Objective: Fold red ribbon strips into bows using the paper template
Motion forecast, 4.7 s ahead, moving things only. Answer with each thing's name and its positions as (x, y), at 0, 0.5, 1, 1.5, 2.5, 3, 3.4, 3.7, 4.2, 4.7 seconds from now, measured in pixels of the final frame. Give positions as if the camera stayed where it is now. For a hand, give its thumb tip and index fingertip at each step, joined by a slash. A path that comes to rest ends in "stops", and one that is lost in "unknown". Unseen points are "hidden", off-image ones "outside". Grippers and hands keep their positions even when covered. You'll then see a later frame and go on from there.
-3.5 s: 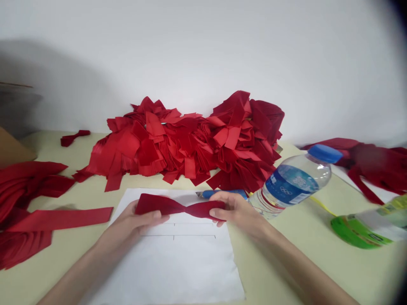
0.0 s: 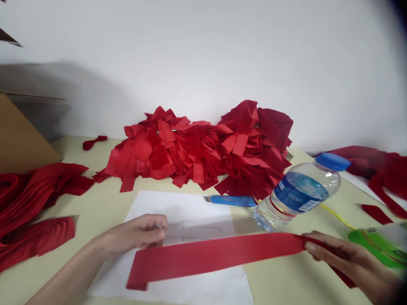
red ribbon strip: (226, 252) (260, 246) (227, 257) (227, 249) (200, 292) (199, 236) (199, 231) (199, 232) (195, 244) (194, 244)
left hand: (167, 231)/(163, 237) (185, 247)/(182, 248) (218, 259)/(218, 256) (215, 279)/(222, 267) (159, 271)/(164, 276) (160, 232)/(164, 233) (163, 230)/(163, 235) (164, 231)/(166, 235) (177, 243)/(178, 247) (164, 236)/(155, 242)

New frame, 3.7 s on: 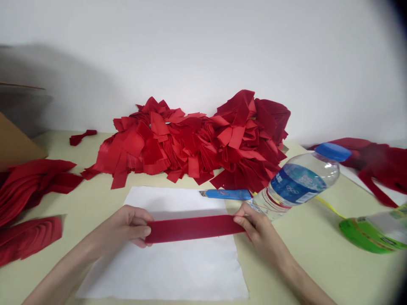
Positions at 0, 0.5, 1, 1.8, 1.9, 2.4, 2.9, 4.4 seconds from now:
red ribbon strip: (194, 228) (189, 240) (186, 242) (188, 231) (188, 230) (180, 233) (177, 234) (175, 231)
left hand: (157, 228)/(159, 232) (171, 240)/(171, 244) (155, 235)/(145, 242) (170, 229)/(176, 228) (170, 227)/(174, 228) (168, 229)/(174, 229) (166, 225)/(174, 227) (170, 226)/(175, 234)
right hand: (234, 214)/(240, 226) (212, 232)/(210, 227) (210, 223)/(208, 224) (209, 218)/(208, 222) (202, 219)/(201, 223) (181, 223)/(177, 226) (179, 225)/(176, 224) (182, 242)/(177, 241)

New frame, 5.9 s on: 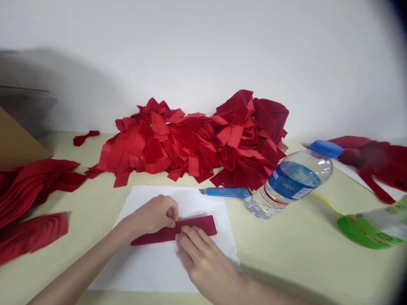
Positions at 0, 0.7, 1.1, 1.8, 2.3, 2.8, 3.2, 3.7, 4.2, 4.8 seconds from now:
red ribbon strip: (176, 230) (179, 229) (182, 226) (184, 217) (184, 222) stops
left hand: (173, 223)/(174, 225) (179, 221)/(176, 218) (179, 222)/(182, 222) (171, 208)/(175, 217) (172, 233)/(183, 233) (179, 232)/(185, 239) (178, 221)/(181, 234) (180, 224)/(181, 241) (178, 221)/(176, 232) (179, 223)/(177, 223)
right hand: (183, 255)/(178, 245) (184, 221)/(181, 220) (188, 219)/(187, 226) (200, 214)/(200, 215) (197, 240)/(192, 229) (189, 234)/(190, 240) (192, 221)/(187, 229) (192, 228)/(190, 237) (192, 221)/(189, 226) (187, 225)/(193, 221)

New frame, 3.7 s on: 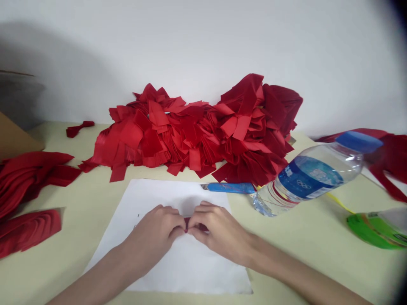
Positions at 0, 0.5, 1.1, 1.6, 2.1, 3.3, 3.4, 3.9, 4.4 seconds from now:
left hand: (180, 222)/(181, 240) (178, 219)/(176, 230) (179, 221)/(177, 221) (178, 221)/(182, 231) (176, 231)/(182, 235) (176, 217)/(175, 229) (176, 217)/(174, 228) (180, 219)/(182, 228) (172, 230)/(177, 232)
right hand: (193, 227)/(191, 235) (193, 219)/(190, 224) (188, 223)/(194, 218) (192, 221)/(194, 224) (193, 231)/(197, 233) (192, 220)/(194, 221) (193, 218)/(194, 220) (190, 222)/(193, 221) (191, 226)/(194, 229)

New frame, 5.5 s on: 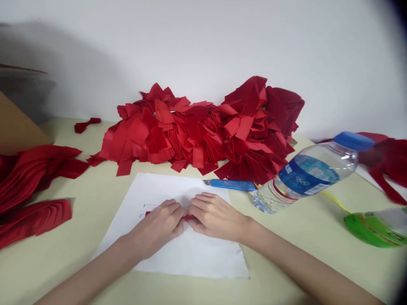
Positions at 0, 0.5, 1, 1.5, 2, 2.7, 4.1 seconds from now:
left hand: (178, 216)/(182, 225) (183, 212)/(181, 222) (187, 204)/(191, 214) (193, 217)/(197, 224) (191, 212)/(191, 224) (190, 207)/(193, 218) (194, 216)/(196, 226)
right hand: (189, 218)/(195, 217) (193, 207)/(194, 209) (194, 208)/(187, 203) (194, 214)/(193, 214) (223, 184)/(223, 180) (207, 203)/(206, 211) (194, 218)/(201, 205)

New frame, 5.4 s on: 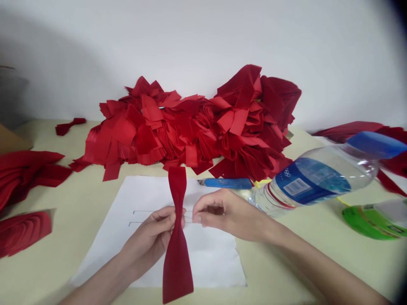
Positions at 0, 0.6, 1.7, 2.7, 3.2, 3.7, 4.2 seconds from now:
red ribbon strip: (178, 220) (184, 232) (238, 300) (209, 274) (191, 234) (183, 223) (182, 220)
clear water bottle with blue cap: (310, 180) (311, 180) (314, 187) (314, 189) (312, 188) (312, 194) (312, 194)
left hand: (180, 213)/(181, 218) (188, 228)/(188, 226) unknown
right hand: (196, 218)/(193, 226) (197, 230)/(197, 235) (217, 301)/(217, 299) (215, 252)/(207, 254) (196, 216)/(196, 226) (200, 235)/(201, 253) (200, 239)/(192, 255)

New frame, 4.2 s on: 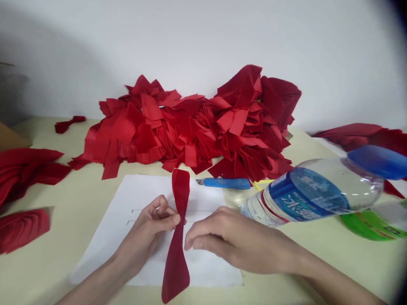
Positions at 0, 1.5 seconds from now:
red ribbon strip: (181, 219) (197, 269)
left hand: (181, 214)/(162, 215) (196, 273)/(196, 247)
right hand: (198, 238)/(190, 254) (202, 251)/(201, 254)

